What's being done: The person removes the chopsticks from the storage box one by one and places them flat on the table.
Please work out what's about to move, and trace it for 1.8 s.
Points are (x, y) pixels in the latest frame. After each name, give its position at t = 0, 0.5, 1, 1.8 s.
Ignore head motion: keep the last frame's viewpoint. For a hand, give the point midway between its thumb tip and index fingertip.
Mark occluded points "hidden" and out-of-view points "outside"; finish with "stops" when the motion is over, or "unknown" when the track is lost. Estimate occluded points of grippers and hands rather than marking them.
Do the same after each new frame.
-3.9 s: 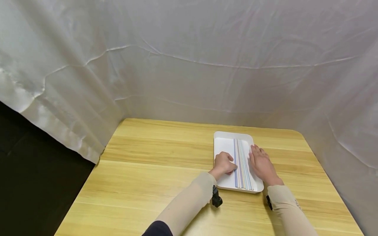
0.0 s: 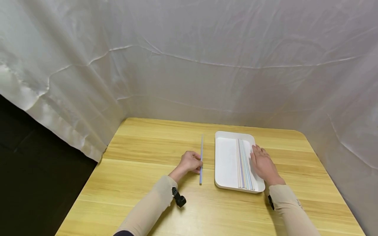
left hand: (203, 162) (202, 163) (203, 165) (212, 155)

